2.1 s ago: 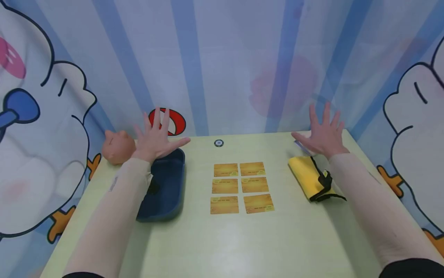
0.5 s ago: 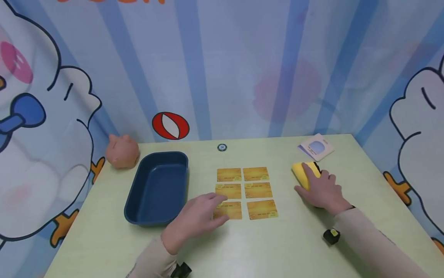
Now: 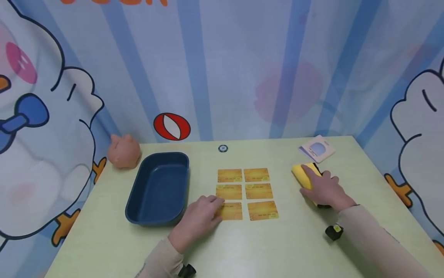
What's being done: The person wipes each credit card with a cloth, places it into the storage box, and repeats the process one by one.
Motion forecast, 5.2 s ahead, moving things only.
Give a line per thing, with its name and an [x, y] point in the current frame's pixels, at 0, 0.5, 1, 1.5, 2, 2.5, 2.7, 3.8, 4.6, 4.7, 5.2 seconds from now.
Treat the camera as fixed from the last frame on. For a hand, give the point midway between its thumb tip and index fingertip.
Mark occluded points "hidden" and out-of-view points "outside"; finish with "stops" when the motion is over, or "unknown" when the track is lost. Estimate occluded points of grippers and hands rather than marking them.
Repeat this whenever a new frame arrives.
yellow cloth with black trim: [307, 178] [307, 178] [305, 177] [303, 178] [303, 177] [305, 174] [304, 170] [254, 157] [242, 160] stops
gold credit card: [229, 212] [229, 212] [229, 213] [229, 212] [228, 214] [229, 204] [232, 194] [244, 169] hidden hidden hidden
left hand: [222, 206] [223, 205] [223, 205] [223, 206] [223, 205] [224, 196] [226, 188] [241, 162] [237, 159] [237, 160] [234, 155]
right hand: [295, 175] [295, 176] [294, 176] [294, 175] [295, 174] [297, 170] [295, 166] [251, 158] [236, 163] stops

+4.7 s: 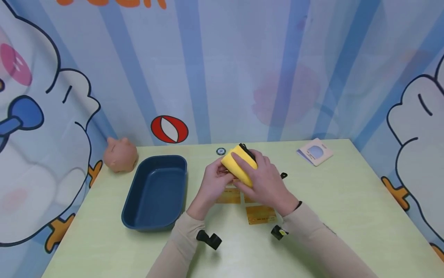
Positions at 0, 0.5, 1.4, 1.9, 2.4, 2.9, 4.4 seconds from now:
yellow cloth with black trim: [239, 163] [239, 162] [240, 161] [246, 159] [251, 158] [254, 158] [267, 152]
left hand: [235, 162] [233, 158] [229, 156] [227, 156] [226, 155] [225, 155] [227, 160]
right hand: [233, 166] [232, 163] [235, 163] [240, 162] [246, 160] [249, 159] [260, 153]

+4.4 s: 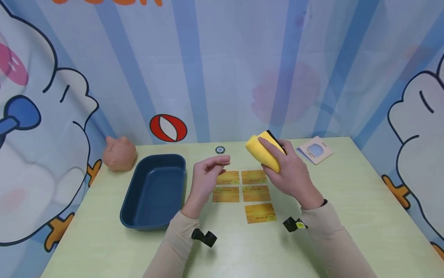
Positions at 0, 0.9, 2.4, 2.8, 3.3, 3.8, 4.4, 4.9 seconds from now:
yellow cloth with black trim: [266, 151] [259, 154] [244, 164] [248, 162] [252, 159] [254, 158] stops
gold credit card: [233, 164] [238, 163] [229, 165] [232, 164] [230, 162] [218, 163] [178, 163] [165, 171]
left hand: [226, 159] [232, 161] [231, 157] [229, 158] [223, 157] [209, 159] [175, 157] [161, 163]
right hand: [259, 152] [253, 156] [239, 165] [242, 163] [247, 161] [248, 160] stops

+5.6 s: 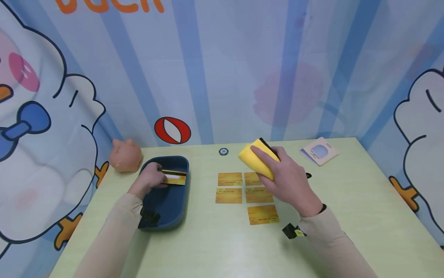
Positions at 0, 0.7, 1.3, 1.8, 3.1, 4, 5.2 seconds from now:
left hand: [168, 170] [167, 170] [169, 162] [195, 151] [228, 185] [227, 191] [229, 192]

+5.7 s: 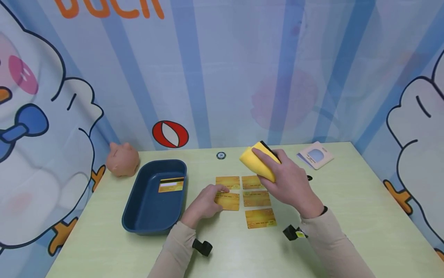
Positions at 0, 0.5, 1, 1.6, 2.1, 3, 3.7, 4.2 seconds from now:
yellow cloth with black trim: [260, 161] [260, 161] [258, 163] [246, 171] [240, 176] [241, 173] [247, 169] [251, 166]
gold credit card: [227, 202] [226, 195] [230, 181] [231, 180] hidden hidden [228, 168] [226, 167]
left hand: [225, 195] [224, 189] [225, 175] [232, 171] [233, 170] [230, 167] [223, 162] [220, 161]
right hand: [254, 162] [253, 163] [251, 164] [240, 172] [235, 176] [237, 174] [243, 170] [246, 168]

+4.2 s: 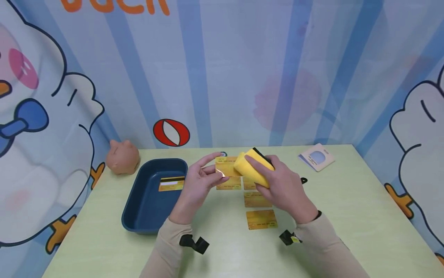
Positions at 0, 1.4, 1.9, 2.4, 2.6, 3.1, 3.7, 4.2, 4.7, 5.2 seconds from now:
yellow cloth with black trim: [254, 167] [264, 161] [265, 160] [265, 160] [265, 160] [264, 161] [259, 165] [245, 173] stops
left hand: [222, 161] [226, 168] [226, 169] [227, 170] [227, 168] [227, 168] [229, 165] [237, 168] [237, 168] [233, 167]
right hand: [249, 168] [258, 162] [258, 161] [258, 162] [258, 162] [257, 162] [253, 165] [242, 174] [238, 176] [239, 175]

